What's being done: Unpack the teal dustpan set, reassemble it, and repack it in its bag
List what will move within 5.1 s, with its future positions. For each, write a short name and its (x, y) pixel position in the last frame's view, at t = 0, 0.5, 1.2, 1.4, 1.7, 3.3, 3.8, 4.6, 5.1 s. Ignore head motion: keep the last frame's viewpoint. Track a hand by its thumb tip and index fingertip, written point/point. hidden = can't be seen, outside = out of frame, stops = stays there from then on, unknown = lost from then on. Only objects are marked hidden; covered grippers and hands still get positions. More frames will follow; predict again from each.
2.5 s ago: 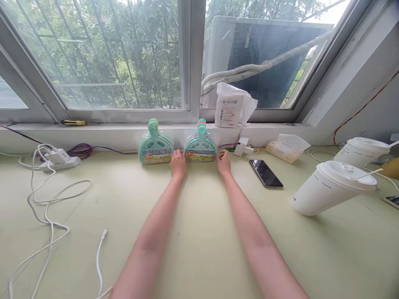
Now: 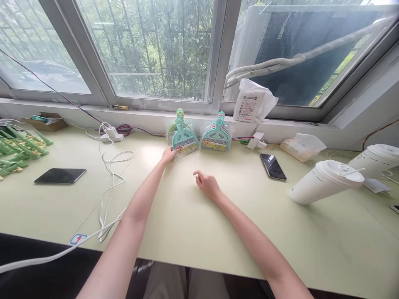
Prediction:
teal dustpan: (184, 139) (197, 161) (206, 167) (208, 168) (209, 175) (197, 180) (208, 191) (195, 188) (195, 188)
small teal brush with blue bristles: (184, 140) (197, 162) (206, 167) (207, 168) (207, 174) (196, 181) (205, 189) (232, 196) (232, 195)
colorful paper label card: (186, 149) (200, 177) (213, 184) (214, 184) (215, 187) (243, 176) (253, 183) stops
clear plastic bag: (183, 140) (198, 167) (208, 174) (210, 175) (211, 180) (156, 171) stops
left hand: (179, 150)/(178, 150) (193, 174)/(189, 169) (201, 188)/(202, 175) (202, 194)/(205, 179) (191, 175)/(195, 175) (184, 173)/(186, 178) (197, 182)/(200, 180) (174, 173)/(179, 172) (174, 173)/(179, 173)
right hand: (197, 178)/(193, 177) (202, 185)/(199, 178) (216, 176)/(221, 173) (217, 177)/(223, 174) (217, 178)/(222, 172) (255, 170)/(237, 176) (205, 183)/(205, 182) (234, 179)/(234, 183) (228, 182)/(232, 181)

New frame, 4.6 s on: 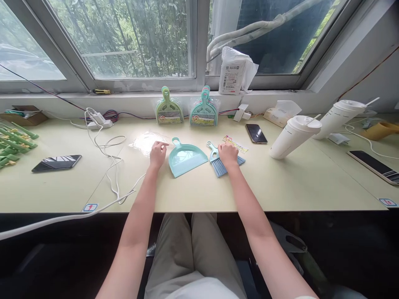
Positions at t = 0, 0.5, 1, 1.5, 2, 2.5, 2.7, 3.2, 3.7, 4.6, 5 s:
teal dustpan: (187, 159) (187, 159) (187, 158) (188, 158) (208, 160) (206, 161) (205, 161) stops
small teal brush with blue bristles: (220, 161) (220, 161) (220, 160) (215, 154) (204, 159) stops
left hand: (166, 147)/(170, 146) (165, 148)/(171, 147) (172, 149)/(172, 151) (174, 150)/(174, 155) (185, 155)/(188, 154) (182, 155)/(188, 154) (182, 154)/(186, 155) (181, 155)/(186, 156) (180, 155)/(185, 157) (184, 155)/(188, 155) (184, 156)/(187, 156)
right hand: (220, 146)/(221, 150) (215, 150)/(219, 148) (216, 155)/(216, 149) (213, 148)/(213, 142) (200, 155)/(199, 149) (197, 156)/(195, 151) stops

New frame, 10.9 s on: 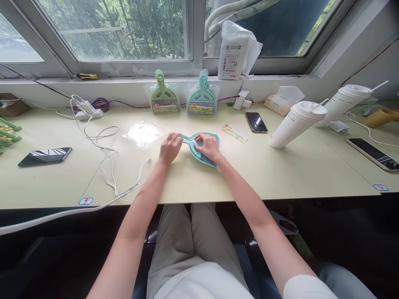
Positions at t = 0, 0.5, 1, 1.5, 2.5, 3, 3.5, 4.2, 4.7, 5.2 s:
teal dustpan: (203, 148) (204, 147) (212, 137) (181, 129) (185, 131) (193, 131) stops
small teal brush with blue bristles: (201, 146) (202, 144) (211, 134) (180, 128) (184, 131) (191, 130) stops
colorful paper label card: (235, 133) (235, 133) (235, 133) (233, 132) (220, 124) (198, 136) stops
left hand: (179, 142)/(184, 140) (181, 138)/(183, 130) (206, 140)/(207, 135) (174, 131)/(174, 129) (181, 134)/(176, 126) (191, 137)/(188, 128) stops
right hand: (197, 145)/(195, 141) (198, 143)/(197, 138) (208, 131)/(209, 129) (227, 130)/(228, 127) (221, 124)/(221, 119) (192, 139)/(193, 127) (200, 134)/(199, 133) stops

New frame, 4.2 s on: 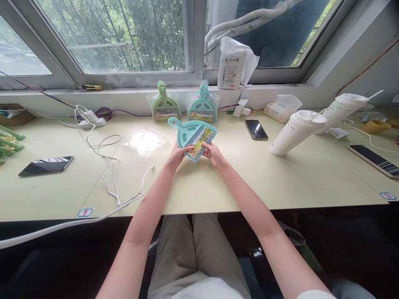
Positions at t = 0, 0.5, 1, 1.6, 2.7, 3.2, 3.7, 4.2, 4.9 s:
teal dustpan: (195, 138) (196, 138) (196, 138) (196, 139) (201, 142) (204, 143) (202, 142) (202, 136) (199, 137)
small teal brush with blue bristles: (193, 136) (194, 137) (194, 137) (194, 137) (199, 140) (201, 142) (200, 141) (200, 134) (197, 134)
colorful paper label card: (201, 143) (202, 143) (202, 143) (202, 144) (207, 145) (209, 145) (208, 145) (207, 141) (205, 142)
clear plastic bag: (145, 141) (145, 141) (145, 141) (145, 141) (165, 138) (170, 134) (181, 130) (183, 124) (183, 123)
left hand: (194, 147)/(187, 133) (194, 148)/(189, 134) (194, 148)/(190, 135) (195, 148)/(190, 135) (179, 148)/(179, 143) (173, 147)/(178, 139) (183, 148)/(188, 137) (185, 140)/(178, 128) (186, 139)/(185, 131)
right hand: (202, 142)/(201, 141) (202, 143)/(201, 142) (203, 144)/(202, 142) (202, 143)/(201, 142) (207, 144)/(207, 142) (210, 144)/(210, 144) (209, 144)/(209, 143) (208, 140)/(208, 139) (204, 140)/(205, 140)

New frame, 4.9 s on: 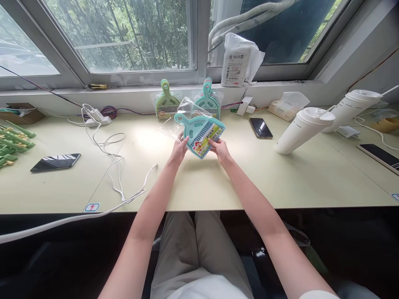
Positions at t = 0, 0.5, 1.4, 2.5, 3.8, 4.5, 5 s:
teal dustpan: (202, 135) (204, 134) (207, 130) (207, 129) (207, 129) (206, 129) (200, 132)
clear plastic bag: (186, 120) (188, 122) (201, 125) (205, 128) (205, 129) (206, 129) (200, 135)
left hand: (189, 137)/(188, 129) (192, 138)/(190, 129) (206, 148)/(207, 140) (203, 144)/(201, 139) (202, 144)/(200, 138) (202, 145)/(199, 138) (195, 144)/(194, 136)
right hand: (207, 138)/(208, 138) (210, 138)/(211, 136) (212, 136)/(213, 135) (212, 136)/(213, 133) (213, 137)/(213, 134) (213, 137)/(213, 134) (218, 139)/(216, 137)

